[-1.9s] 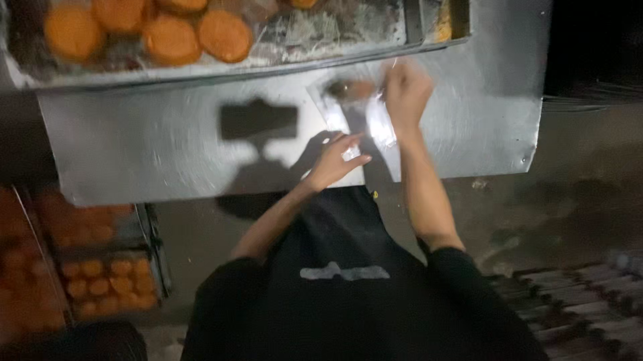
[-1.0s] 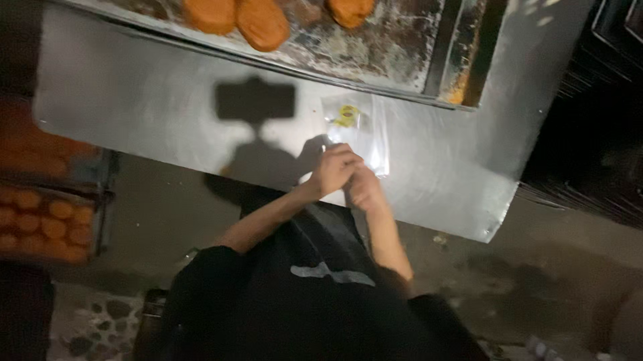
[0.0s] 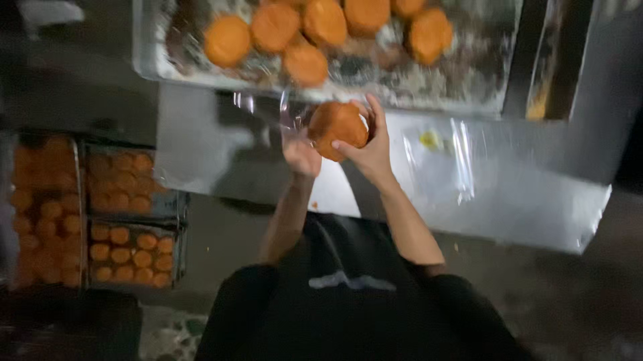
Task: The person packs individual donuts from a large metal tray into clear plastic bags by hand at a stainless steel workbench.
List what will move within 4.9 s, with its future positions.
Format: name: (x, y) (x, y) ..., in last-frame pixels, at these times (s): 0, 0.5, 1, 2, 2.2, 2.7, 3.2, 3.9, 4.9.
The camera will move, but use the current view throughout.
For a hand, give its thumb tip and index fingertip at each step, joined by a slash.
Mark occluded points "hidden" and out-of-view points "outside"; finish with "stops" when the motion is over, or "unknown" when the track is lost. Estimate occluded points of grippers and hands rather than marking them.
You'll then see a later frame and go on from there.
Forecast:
round orange donut: (337, 130) (417, 176) (442, 152) hidden hidden hidden hidden hidden hidden
round orange donut: (430, 36) (430, 36) (430, 36) (430, 36) (430, 36) (430, 36) (430, 36) (341, 153) hidden
clear plastic bag with yellow label: (276, 118) (419, 111) (441, 134) hidden hidden hidden hidden hidden hidden
clear plastic bag with yellow label: hidden hidden hidden (433, 168) (427, 169) (422, 184) (301, 136) (317, 95) hidden
left hand: (295, 138)/(286, 109) (407, 159)/(406, 127) (433, 175)/(436, 176) (430, 187)/(426, 178) (432, 184)/(429, 182) (448, 204)/(446, 201) (313, 147)/(313, 139) (321, 131)/(318, 109) (421, 190)/(422, 187)
right hand: (333, 155)/(358, 104) (414, 184)/(451, 143) (456, 185)/(480, 160) (437, 233)/(437, 222) (432, 226)/(430, 216) (438, 209)/(435, 198) (379, 110)/(401, 87) (337, 153)/(376, 125) (446, 169)/(457, 161)

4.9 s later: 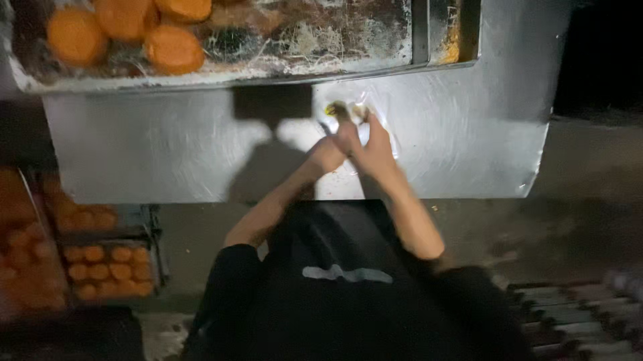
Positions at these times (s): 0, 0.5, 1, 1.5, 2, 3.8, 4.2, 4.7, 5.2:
round orange donut: (174, 49) (174, 49) (174, 49) (182, 99) (238, 103) hidden hidden hidden hidden
round orange donut: hidden hidden outside hidden hidden hidden (157, 37) (234, 95) hidden
clear plastic bag with yellow label: (344, 125) (348, 153) (166, 128) (67, 148) (237, 104) hidden hidden hidden hidden
clear plastic bag with yellow label: hidden hidden hidden hidden hidden (94, 159) (76, 150) (218, 70) hidden
left hand: (348, 156)/(350, 153) (370, 169)/(368, 168) (192, 136)/(186, 126) (82, 154)/(69, 140) (273, 130)/(292, 113) (112, 161)/(110, 154) (85, 157)/(89, 141) (269, 151)/(272, 128) (362, 135)/(363, 132)
right hand: (344, 132)/(359, 122) (372, 168)/(375, 171) (210, 115)/(205, 103) (195, 103)/(188, 69) (272, 142)/(288, 112) unknown

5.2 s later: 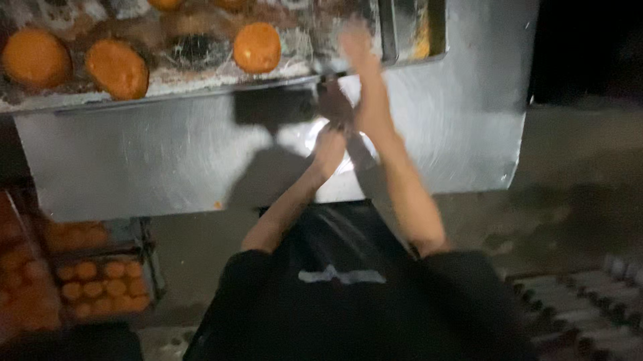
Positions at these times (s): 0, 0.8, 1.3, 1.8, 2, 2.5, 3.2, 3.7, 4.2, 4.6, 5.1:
round orange donut: (256, 48) (256, 48) (253, 50) (177, 157) (223, 129) hidden hidden hidden hidden hidden hidden
round orange donut: (35, 57) (35, 57) (35, 57) (35, 57) (35, 57) (35, 57) (35, 57) (35, 57) (95, 47) (149, 141) (365, 36)
clear plastic bag with yellow label: (340, 135) (286, 150) (126, 141) (133, 107) (214, 92) hidden hidden hidden hidden hidden hidden
clear plastic bag with yellow label: hidden hidden hidden hidden hidden (328, 134) (330, 155) (110, 160) (14, 209) (100, 98) (350, 44)
left hand: (342, 138)/(342, 135) (327, 174)/(327, 171) (127, 144)/(131, 133) (157, 161)/(148, 118) (224, 135)/(245, 119) (338, 165)/(332, 149) (341, 173)/(339, 172) (122, 168)/(124, 156) (27, 211)/(21, 196) (131, 137)/(128, 104) (338, 171)/(339, 160)
right hand: (339, 90)/(351, 65) (327, 156)/(315, 150) (230, 67)/(263, 36) (206, 166)/(194, 123) (239, 157)/(255, 130) (315, 52)/(320, 28) (338, 177)/(341, 181) (162, 153)/(159, 149) (122, 71)/(71, 33) (157, 153)/(146, 105) (314, 58)/(324, 50)

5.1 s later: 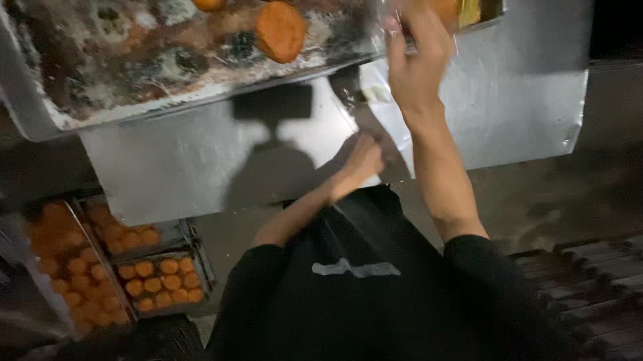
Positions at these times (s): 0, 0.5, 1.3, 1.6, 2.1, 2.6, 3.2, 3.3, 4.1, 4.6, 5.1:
wide orange donut: (280, 31) (280, 31) (280, 31) (251, 77) (312, 113) (395, 132) (367, 144) (370, 132) (390, 157) (368, 176) (408, 182)
clear plastic bag with yellow label: hidden (380, 139) (184, 139) (120, 152) (253, 83) (289, 73) (284, 68) (314, 71) (374, 73) (351, 128) (284, 108)
left hand: (389, 156)/(388, 145) (389, 162)/(387, 157) (196, 142)/(204, 136) (145, 155)/(138, 138) (257, 111)/(283, 97) (303, 102)/(311, 94) (326, 132)/(345, 100) (347, 141)/(359, 103) (342, 138)/(363, 104) (339, 157)/(347, 138) (289, 125)/(305, 132)
right hand: (383, 43)/(393, 33) (380, 173)/(384, 170) (264, 107)/(266, 79) (259, 94)/(261, 66) (320, 130)/(341, 96) (392, 148)/(434, 125) (359, 163)/(406, 131) (361, 155)/(430, 120) (388, 174)/(431, 164) (381, 184)/(393, 184) (393, 191)/(444, 207)

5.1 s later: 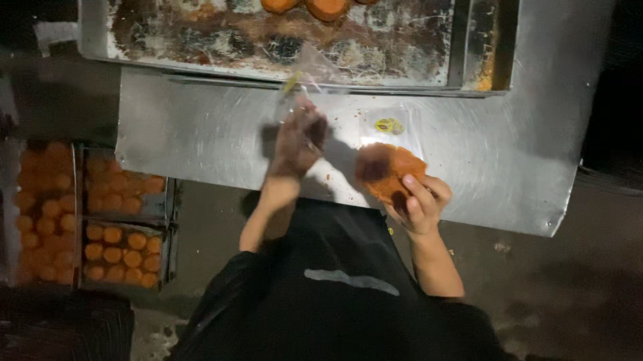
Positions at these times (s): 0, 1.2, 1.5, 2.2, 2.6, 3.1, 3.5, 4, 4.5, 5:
wide orange donut: (390, 174) (376, 162) (378, 174) (334, 108) hidden hidden hidden hidden hidden hidden
clear plastic bag with yellow label: (305, 88) (314, 94) (306, 102) (326, 98) hidden hidden hidden hidden hidden hidden
clear plastic bag with yellow label: hidden hidden hidden hidden (393, 141) (383, 149) (381, 148) (385, 151) (382, 154) (389, 163)
left hand: (304, 103)/(315, 116) (308, 103)/(319, 97) (296, 107)/(307, 110) (346, 140)/(361, 133) (381, 173)/(383, 162) (371, 177)/(367, 170) (379, 171)/(380, 170) (373, 175)/(373, 173) (371, 165)/(370, 166) (378, 177)/(376, 179)
right hand: (376, 189)/(414, 198) (368, 177)/(407, 173) (366, 187)/(397, 197) (352, 164)/(398, 136) (425, 77)/(431, 68) (378, 194)/(378, 184) (370, 181)/(372, 180) (367, 194)/(370, 200) (369, 174)/(365, 173) (380, 185)/(384, 193)

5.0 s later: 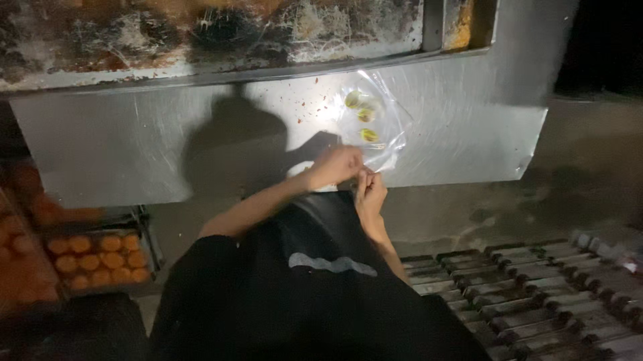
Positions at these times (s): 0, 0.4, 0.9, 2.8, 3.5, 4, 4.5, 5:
round orange donut: outside outside outside outside outside (232, 32) (202, 137) hidden
clear plastic bag with yellow label: (368, 148) (316, 65) (78, 157) hidden hidden hidden hidden hidden
clear plastic bag with yellow label: hidden hidden hidden (351, 125) (317, 151) (125, 145) (148, 110) (349, 74)
left hand: (358, 167)/(357, 168) (297, 135)/(280, 99) (93, 158)/(80, 145) unknown
right hand: (361, 173)/(366, 178) (343, 102)/(320, 88) unknown

